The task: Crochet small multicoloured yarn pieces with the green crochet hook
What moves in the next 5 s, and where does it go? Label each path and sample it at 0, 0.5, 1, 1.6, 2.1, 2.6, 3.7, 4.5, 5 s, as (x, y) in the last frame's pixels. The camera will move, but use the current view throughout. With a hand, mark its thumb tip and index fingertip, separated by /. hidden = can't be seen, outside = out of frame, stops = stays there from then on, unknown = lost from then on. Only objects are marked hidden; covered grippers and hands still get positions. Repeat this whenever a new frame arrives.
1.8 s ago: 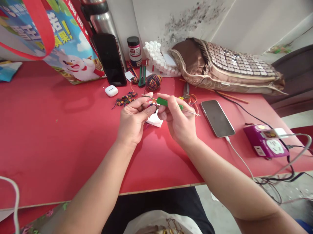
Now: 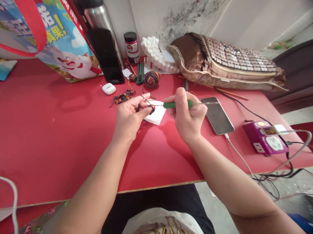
green crochet hook: (178, 105) (168, 114) (169, 114) (171, 113) (177, 106) (175, 104) (170, 102) (161, 110) (166, 104)
small multicoloured crochet piece: (152, 109) (145, 107) (143, 103) (146, 107) (148, 110) (152, 111) (149, 106) (148, 104) (146, 106)
left hand: (157, 107)/(153, 98) (150, 104)/(144, 93) (146, 103)/(143, 91) (148, 107)/(150, 94) (150, 110)/(155, 99) (157, 111)/(155, 95) (153, 103)/(149, 95) (152, 102)/(146, 92) (151, 103)/(145, 90)
right hand: (182, 88)/(160, 98) (153, 113)/(145, 107) (147, 117)/(136, 106) (156, 107)/(151, 114) (165, 94)/(162, 107) (169, 87)/(164, 105) (173, 81)/(157, 99) (156, 104)/(148, 100) (164, 96)/(155, 97)

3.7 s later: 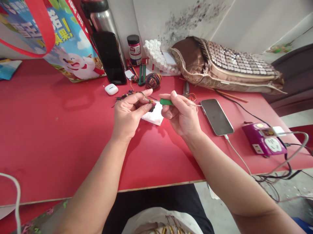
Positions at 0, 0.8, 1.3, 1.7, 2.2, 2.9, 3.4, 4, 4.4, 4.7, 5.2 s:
green crochet hook: (172, 103) (163, 110) (168, 105) (174, 103) (179, 103) (180, 104) (174, 102) (167, 103) (166, 104) (165, 106) (176, 106)
small multicoloured crochet piece: (152, 107) (150, 105) (148, 107) (147, 108) (145, 112) (145, 114) (153, 106) (151, 106) (151, 106) (152, 107) (160, 118)
left hand: (155, 104)/(151, 95) (154, 102)/(148, 93) (153, 104)/(147, 91) (152, 106)/(148, 90) (150, 111)/(152, 93) (147, 112)/(154, 96) (157, 103)/(151, 90) (157, 102)/(150, 91) (156, 102)/(148, 94) (159, 103)/(152, 96) (167, 120)/(167, 103)
right hand: (175, 83)/(159, 99) (158, 105)/(151, 101) (167, 97)/(157, 97) (171, 92)/(162, 98) (175, 90)/(166, 101) (176, 88)/(169, 102) (177, 83)/(164, 95) (164, 87)/(155, 97) (161, 95)/(155, 98) (160, 98)/(154, 97) (179, 79)/(168, 106)

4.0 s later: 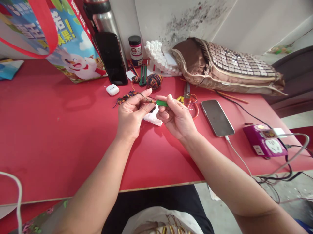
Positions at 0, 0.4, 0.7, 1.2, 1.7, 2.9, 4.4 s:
green crochet hook: (168, 104) (167, 105) (166, 107) (177, 107) (182, 104) (176, 104) (185, 102)
small multicoloured crochet piece: (152, 107) (152, 107) (153, 108) (161, 118) (160, 118) (157, 114) (160, 118)
left hand: (158, 102)/(151, 92) (157, 103)/(149, 94) (160, 103)/(153, 97) (168, 120)/(168, 104) (164, 121)/(165, 103) (164, 116)/(162, 100) (162, 119)/(165, 102)
right hand: (165, 88)/(157, 98) (163, 96)/(156, 99) (161, 99)/(156, 98) (180, 81)/(169, 107) (181, 80)/(173, 105) (180, 77)/(167, 103) (186, 75)/(175, 103)

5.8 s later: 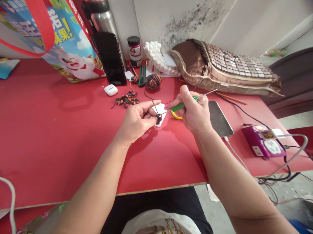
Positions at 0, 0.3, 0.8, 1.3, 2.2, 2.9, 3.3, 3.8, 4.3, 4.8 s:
green crochet hook: (184, 104) (184, 105) (181, 108) (171, 119) (162, 122) (178, 110) (178, 110) (180, 107) (181, 108) (185, 107)
small multicoloured crochet piece: (158, 118) (158, 118) (156, 118) (148, 109) (145, 107) (151, 115) (153, 120) (149, 114) (152, 116) (152, 117)
left hand: (161, 120)/(163, 103) (161, 120)/(162, 103) (160, 119)/(160, 103) (154, 107)/(150, 97) (149, 106)/(148, 90) (152, 115)/(155, 118) (155, 122)/(153, 126) (149, 114)/(154, 93) (152, 117)/(160, 119) (151, 117)/(158, 94)
right hand: (183, 83)/(172, 105) (179, 85)/(170, 106) (172, 90)/(167, 111) (155, 116)/(149, 112) (151, 118)/(141, 107) (163, 105)/(162, 113) (163, 105)/(165, 114) (169, 99)/(165, 108) (169, 98)/(166, 109) (174, 96)/(171, 111)

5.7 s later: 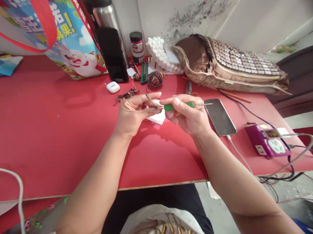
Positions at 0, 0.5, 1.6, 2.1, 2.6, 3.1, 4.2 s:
green crochet hook: (179, 106) (176, 101) (171, 108) (177, 102) (177, 103) (175, 102) (166, 107)
left hand: (167, 111)/(159, 96) (158, 100)/(155, 91) (156, 106)/(151, 91) (158, 102)/(156, 92) (161, 105)/(155, 89) (162, 103)/(154, 87) (158, 103)/(150, 91)
right hand: (171, 99)/(165, 107) (172, 87)/(160, 97) (165, 102)/(157, 103) (173, 91)/(162, 100) (172, 93)/(161, 97) (171, 92)/(161, 97) (158, 103)/(152, 97)

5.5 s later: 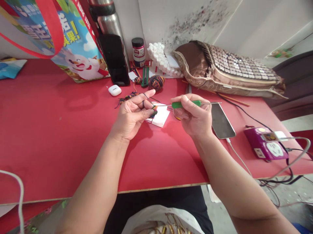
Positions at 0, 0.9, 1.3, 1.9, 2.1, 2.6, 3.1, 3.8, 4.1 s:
green crochet hook: (186, 104) (173, 106) (172, 105) (174, 106) (175, 104) (168, 111) (174, 103) stops
small multicoloured crochet piece: (154, 112) (159, 108) (155, 107) (157, 107) (159, 106) (150, 108) (158, 103) (155, 105) (154, 102)
left hand: (159, 110)/(155, 92) (164, 109)/(156, 92) (159, 105)/(152, 86) (160, 108)/(152, 84) (160, 105)/(152, 85) (158, 103)/(149, 88) (159, 105)/(149, 85) (156, 104)/(149, 87) (154, 104)/(147, 87)
right hand: (179, 93)/(174, 103) (170, 97)/(162, 99) (169, 101)/(161, 97) (169, 100)/(162, 99) (170, 97)/(164, 96) (163, 108)/(158, 105) (170, 96)/(164, 94) stops

